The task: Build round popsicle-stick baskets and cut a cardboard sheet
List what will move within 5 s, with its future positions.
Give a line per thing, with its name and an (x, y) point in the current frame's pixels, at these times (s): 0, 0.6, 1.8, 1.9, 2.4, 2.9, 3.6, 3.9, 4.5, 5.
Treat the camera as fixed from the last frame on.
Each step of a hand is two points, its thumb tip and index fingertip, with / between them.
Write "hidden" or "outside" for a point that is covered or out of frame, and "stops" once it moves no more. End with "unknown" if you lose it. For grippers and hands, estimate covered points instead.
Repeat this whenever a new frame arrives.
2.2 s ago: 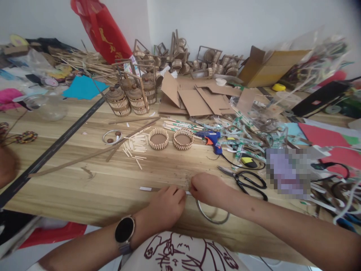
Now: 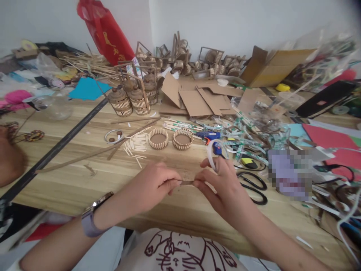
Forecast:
brown cardboard strip: (186, 182) (186, 189) (192, 193) (183, 192) (177, 192) (177, 191) (177, 191) (177, 192) (170, 181) (183, 183)
roll of double-sided tape: (218, 157) (217, 178) hidden hidden (230, 215) (228, 212) (229, 210) (228, 210) (225, 209) hidden
left hand: (176, 181)/(177, 192) (182, 191)/(181, 197) (188, 195)/(194, 189) (186, 197)/(199, 184) (186, 209)/(186, 207) (186, 209)/(186, 208) (187, 211)/(187, 208) (186, 212)/(188, 207) (189, 196)/(189, 200) (179, 176)/(184, 177)
right hand: (198, 178)/(195, 181) (201, 191)/(205, 196) (219, 188)/(215, 193) (223, 188)/(224, 194) (208, 198)/(213, 207) (206, 195)/(206, 201) (205, 194)/(206, 199) (206, 193)/(206, 197) (205, 194)/(206, 198) (213, 184)/(210, 189)

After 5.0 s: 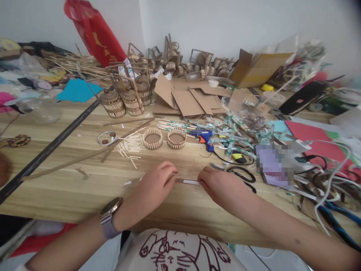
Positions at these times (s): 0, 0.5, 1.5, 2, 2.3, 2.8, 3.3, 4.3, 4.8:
brown cardboard strip: (178, 181) (149, 187) (146, 185) (147, 183) (151, 177) (168, 157) (171, 154) (208, 175) (207, 185)
roll of double-sided tape: hidden hidden hidden (205, 159) (208, 153) (241, 137) (220, 145) stops
left hand: (173, 173)/(179, 174) (193, 181)/(192, 191) (187, 185)/(189, 190) (185, 181)/(188, 187) (179, 171)/(184, 178) (182, 166)/(186, 168) (187, 171)/(191, 159) (172, 179)/(179, 184) (184, 186)/(183, 193)
right hand: (206, 180)/(203, 184) (204, 183)/(199, 187) (205, 179)/(198, 181) (207, 179)/(203, 185) (212, 183)/(209, 190) (240, 148)/(238, 149) (211, 161)/(211, 159) (254, 162)/(253, 169) (235, 171)/(234, 163)

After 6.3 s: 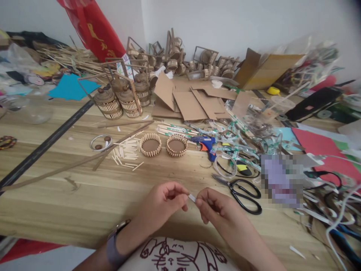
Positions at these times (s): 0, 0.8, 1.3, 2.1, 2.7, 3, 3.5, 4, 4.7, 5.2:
brown cardboard strip: (195, 200) (193, 201) (187, 193) (187, 198) (189, 201) (188, 201) (204, 206) (204, 202) (191, 188) (184, 193)
left hand: (185, 194)/(185, 195) (187, 197)/(185, 199) (182, 192)/(183, 196) (182, 200)/(184, 204) (183, 201)/(185, 206) (182, 202)/(185, 206) (178, 196)/(179, 200) (175, 192)/(173, 195) (172, 186)/(173, 180) (184, 193)/(183, 195)
right hand: (196, 199)/(200, 213) (194, 198)/(196, 212) (190, 192)/(186, 196) (191, 195)/(187, 201) (192, 196)/(188, 203) (193, 197)/(188, 205) (212, 184)/(210, 192) (259, 176)/(257, 178) (200, 186)/(199, 195) (191, 190)/(188, 198)

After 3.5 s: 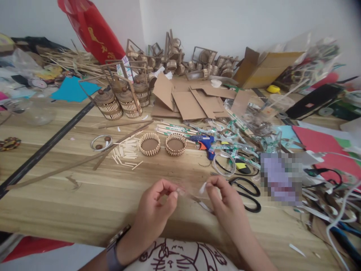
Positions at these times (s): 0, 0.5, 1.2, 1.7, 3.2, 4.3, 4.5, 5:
brown cardboard strip: (201, 203) (201, 200) (189, 185) (181, 190) (179, 187) (179, 183) (176, 181) (179, 186)
left hand: (176, 193)/(177, 197) (173, 189)/(172, 192) (169, 183)/(171, 178) (181, 191)/(181, 193) (177, 193)/(181, 200) (169, 179)/(169, 183) stops
right hand: (209, 182)/(208, 190) (257, 173)/(256, 176) (197, 183)/(196, 192) (188, 187)/(185, 195) (191, 189)/(183, 192) (250, 170)/(244, 168) (240, 175)/(229, 170) (191, 190)/(186, 191)

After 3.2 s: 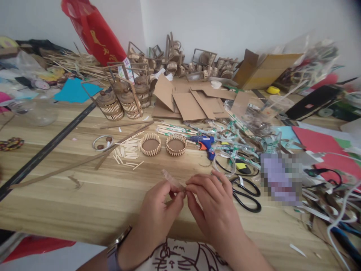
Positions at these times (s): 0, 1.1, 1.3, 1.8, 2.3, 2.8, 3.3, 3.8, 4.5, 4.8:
left hand: (178, 192)/(182, 199) (169, 178)/(170, 182) (171, 178)/(170, 183) (169, 178)/(169, 183) (181, 192)/(179, 195) (181, 194)/(178, 202) (178, 191)/(177, 197) (176, 195)/(178, 203) (175, 194)/(179, 201) (176, 192)/(180, 196)
right hand: (191, 188)/(184, 191) (250, 170)/(244, 168) (240, 174)/(229, 170) (192, 189)/(187, 190) (186, 191)/(185, 198) (189, 194)/(188, 203) (190, 190)/(185, 193) (189, 190)/(185, 195) (189, 190)/(185, 196) (194, 189)/(191, 197)

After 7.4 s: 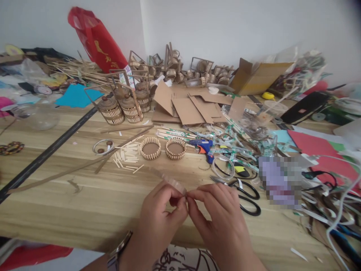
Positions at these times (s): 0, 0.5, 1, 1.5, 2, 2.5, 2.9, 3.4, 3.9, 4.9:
brown cardboard strip: (177, 185) (177, 186) (165, 187) (195, 208) (228, 232) (238, 200) (238, 207) (292, 223) (259, 252) (228, 229)
round popsicle-stick basket: (150, 148) (150, 148) (150, 148) (150, 148) (150, 148) (148, 147) (173, 179) (192, 213) (187, 191) (174, 174)
left hand: (176, 196)/(180, 206) (176, 198)/(180, 207) (164, 189)/(167, 196) (194, 210)/(192, 220) (192, 199)/(191, 204) (150, 156)/(149, 161) (170, 188)/(168, 196) (185, 212)/(185, 212) (164, 169)/(179, 170) (169, 174)/(169, 159)
right hand: (193, 195)/(187, 199) (193, 195)/(189, 202) (242, 180)/(237, 179) (232, 199)/(227, 203) (234, 207)/(224, 215) (243, 199)/(241, 205) (235, 210)/(237, 220) (225, 206)/(233, 213) (202, 188)/(207, 193) (201, 181)/(206, 192)

